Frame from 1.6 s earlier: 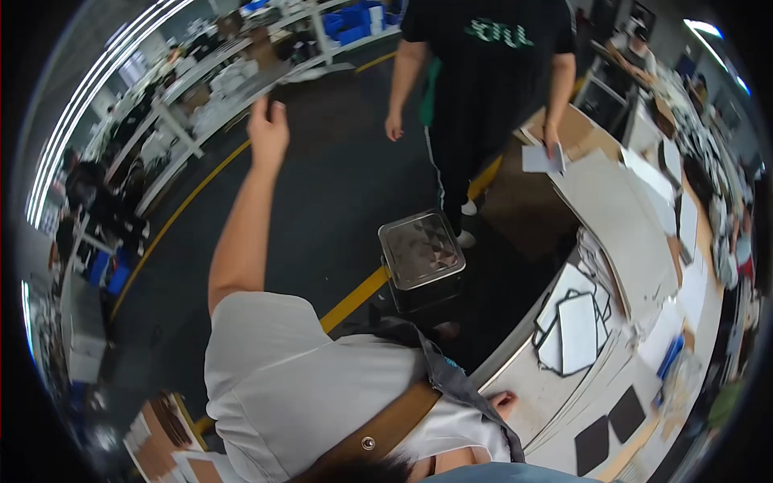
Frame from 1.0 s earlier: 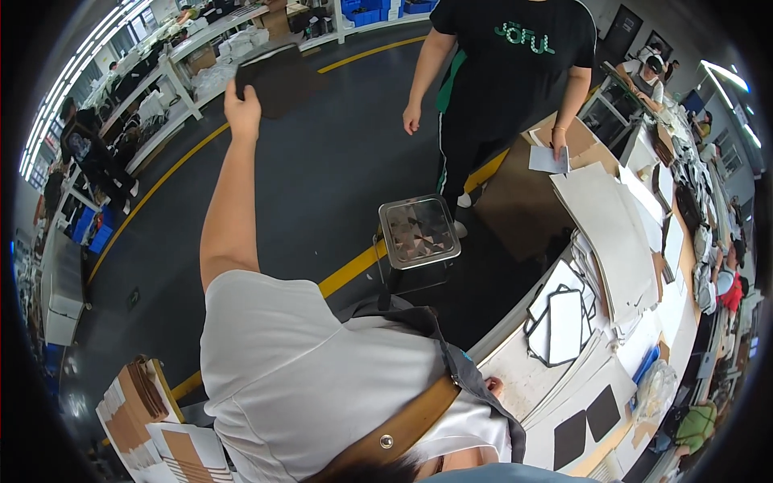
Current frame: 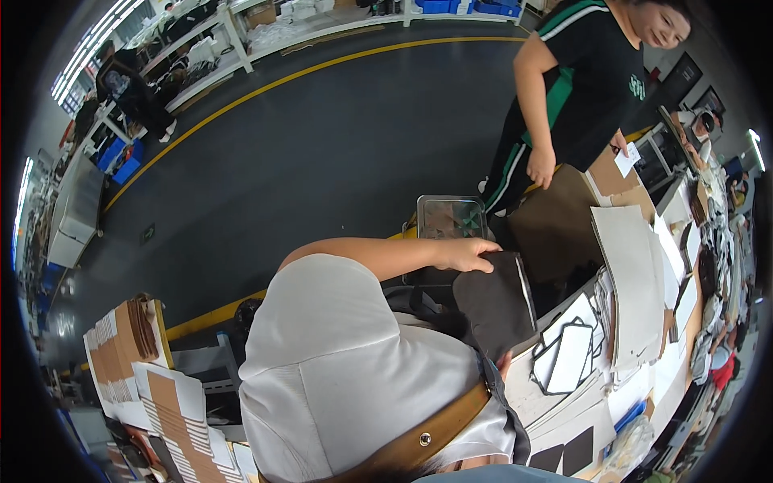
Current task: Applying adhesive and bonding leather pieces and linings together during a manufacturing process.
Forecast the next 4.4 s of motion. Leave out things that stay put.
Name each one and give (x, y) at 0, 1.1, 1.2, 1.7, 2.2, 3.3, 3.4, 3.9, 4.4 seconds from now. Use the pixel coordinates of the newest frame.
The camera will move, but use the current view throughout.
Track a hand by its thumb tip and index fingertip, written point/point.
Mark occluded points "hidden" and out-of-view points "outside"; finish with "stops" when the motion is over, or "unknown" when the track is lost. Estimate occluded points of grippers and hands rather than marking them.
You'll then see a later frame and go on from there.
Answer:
black leather pouch with white lining: (495, 302) (503, 390) (496, 396) (448, 394) (450, 390) (450, 390) (449, 389) stops
left hand: (492, 273)/(506, 261) (515, 345)/(521, 351) (515, 352)/(520, 359) (485, 363)/(482, 371) (473, 407)/(471, 409) (462, 409)/(460, 403) (459, 407)/(460, 401) (450, 410)/(448, 405) (448, 409)/(446, 405)
right hand: (516, 352)/(506, 339) (471, 419)/(481, 423) (462, 421)/(469, 426) (412, 400)/(411, 410) (449, 409)/(453, 414) (451, 413)/(451, 419) (449, 415)/(450, 418) (432, 416)/(436, 419) (431, 414)/(434, 420)

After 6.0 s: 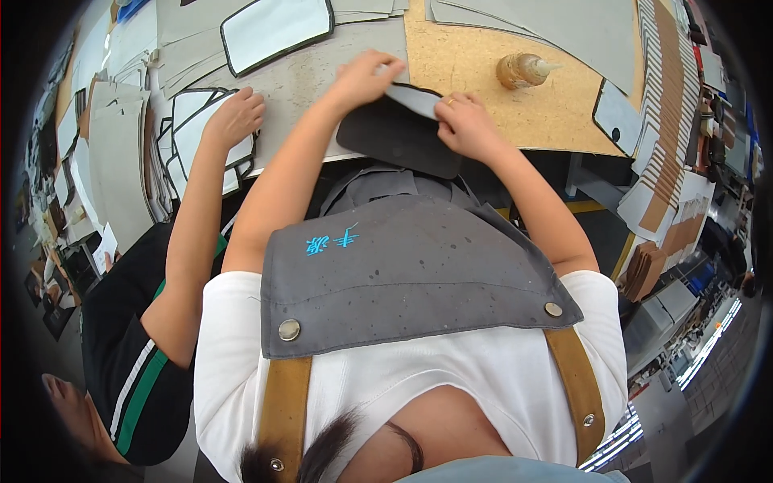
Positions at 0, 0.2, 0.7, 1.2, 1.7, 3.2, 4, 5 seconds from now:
black leather pouch with white lining: (402, 129) (412, 116) (429, 125) (431, 124) (431, 125) (432, 119) stops
left hand: (396, 67)/(391, 64) (373, 87)/(371, 67) (383, 82)/(387, 71) (394, 85)/(395, 70) (398, 78)/(399, 69) (389, 78)/(389, 73) (407, 82)/(407, 74) (435, 81)/(433, 76)
right hand: (438, 127)/(435, 120) (459, 114)/(459, 108) (412, 93)/(416, 85) (417, 89)/(420, 86) (419, 84)/(422, 81) (449, 91)/(455, 88) (447, 88)/(453, 86) (459, 92)/(465, 82)

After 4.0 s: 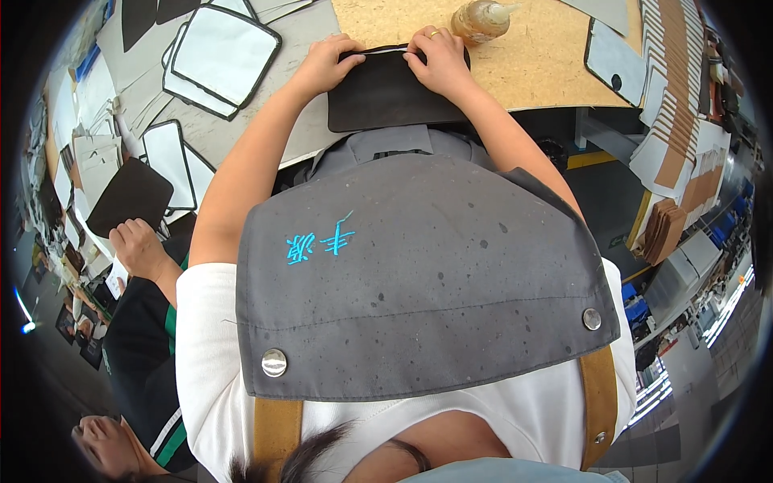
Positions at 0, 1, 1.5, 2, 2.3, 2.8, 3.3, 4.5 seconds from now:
left hand: (361, 60)/(360, 51) (393, 52)/(390, 46) (394, 54)/(396, 51) (398, 57)/(399, 49) (414, 57)/(414, 50) (432, 65)/(428, 53) (433, 63)/(426, 55) (405, 58)/(405, 47)
right hand: (407, 57)/(413, 54) (419, 60)/(423, 47) (461, 65)/(467, 52) (456, 63)/(456, 60) (457, 62)/(455, 61) (457, 62)/(456, 64) (445, 67)/(449, 59) (419, 63)/(420, 50)

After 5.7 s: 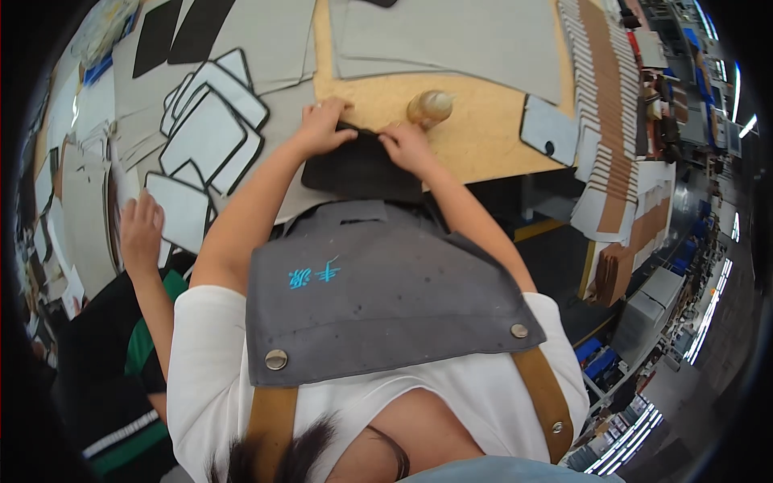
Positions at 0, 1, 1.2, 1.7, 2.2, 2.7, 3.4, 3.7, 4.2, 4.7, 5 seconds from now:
black leather pouch with white lining: (362, 164) (344, 162) (343, 154) (345, 151) (336, 162) (360, 155) (366, 155) (359, 154) (350, 156) (336, 154) (322, 165)
left hand: (349, 136)/(348, 113) (313, 132)/(317, 111) (309, 124)/(311, 118) (311, 124)/(311, 118) (301, 122)/(302, 120) (311, 130)/(311, 110) (317, 120)/(316, 107) (308, 120)/(305, 111) (291, 132)/(292, 124) (300, 123)/(297, 118) (304, 123)/(306, 119)
right hand: (379, 140)/(378, 134) (325, 137)/(328, 129) (325, 132)/(326, 125) (316, 127)/(319, 124) (359, 138)/(361, 134) (391, 139)/(377, 119) (434, 153)/(436, 149) (420, 155)/(421, 156) (407, 151)/(412, 149) (354, 128)/(355, 121) (319, 127)/(316, 118)

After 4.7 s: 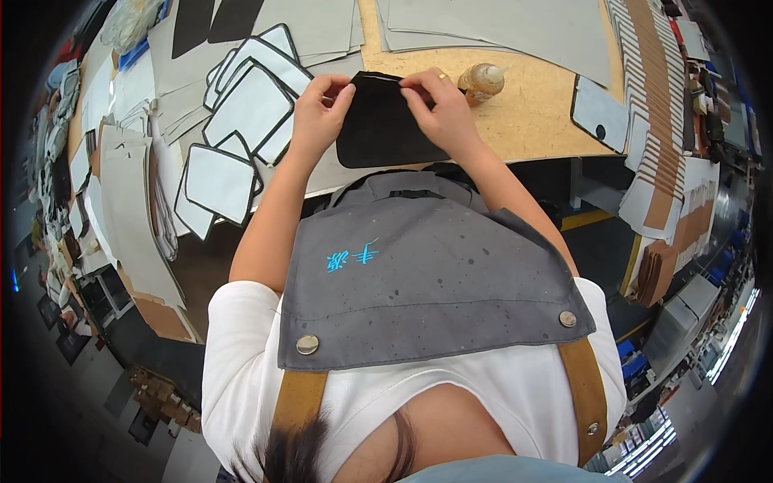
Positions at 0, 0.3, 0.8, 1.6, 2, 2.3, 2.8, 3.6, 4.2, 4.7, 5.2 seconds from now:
black leather pouch with white lining: (389, 122) (375, 130) (355, 97) (354, 72) (380, 64) (380, 64) (380, 64) (375, 12) outside outside outside
amber glue squeeze bottle: (481, 82) (481, 82) (481, 82) (481, 82) (481, 82) (481, 82) (563, 96) (560, 114) stops
left hand: (351, 88)/(348, 84) (357, 86)/(358, 81) (336, 80)/(344, 69) (281, 87)/(278, 69) (352, 152)/(355, 144) (343, 150)/(350, 149) (351, 146)/(357, 145) (375, 172)/(378, 164) (375, 175)/(380, 166) (374, 155)/(378, 145) (290, 119)/(283, 105)
right hand: (409, 94)/(409, 87) (372, 89)/(370, 79) (365, 83)/(367, 80) (318, 56)/(302, 13) (403, 126)/(391, 123) (469, 125)/(504, 109) (537, 96)/(561, 97) (437, 34)/(439, 31) outside (448, 77)/(445, 74) (435, 125)/(433, 115)

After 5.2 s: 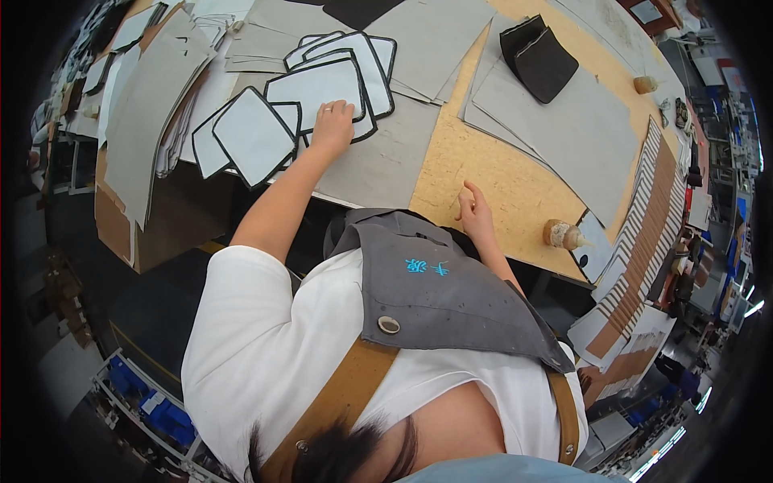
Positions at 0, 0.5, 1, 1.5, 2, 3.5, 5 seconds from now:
white-lined panel with black border: (313, 95) (300, 76) (478, 121) (460, 164) stops
black leather panel with dotted white backing: (361, 10) (361, 10) (361, 10) (361, 10) outside (434, 187) (441, 141)
left hand: (347, 122)/(349, 106) (299, 88)/(290, 83) (396, 129)/(412, 132) (340, 32)/(333, 25) outside (452, 168)/(453, 165) (425, 114)/(440, 111)
right hand: (461, 196)/(462, 188) (454, 204)/(456, 190) (503, 187)/(503, 176) (510, 204)/(511, 196) (490, 196)/(488, 189) (465, 166)/(469, 163) (513, 185)/(515, 174)

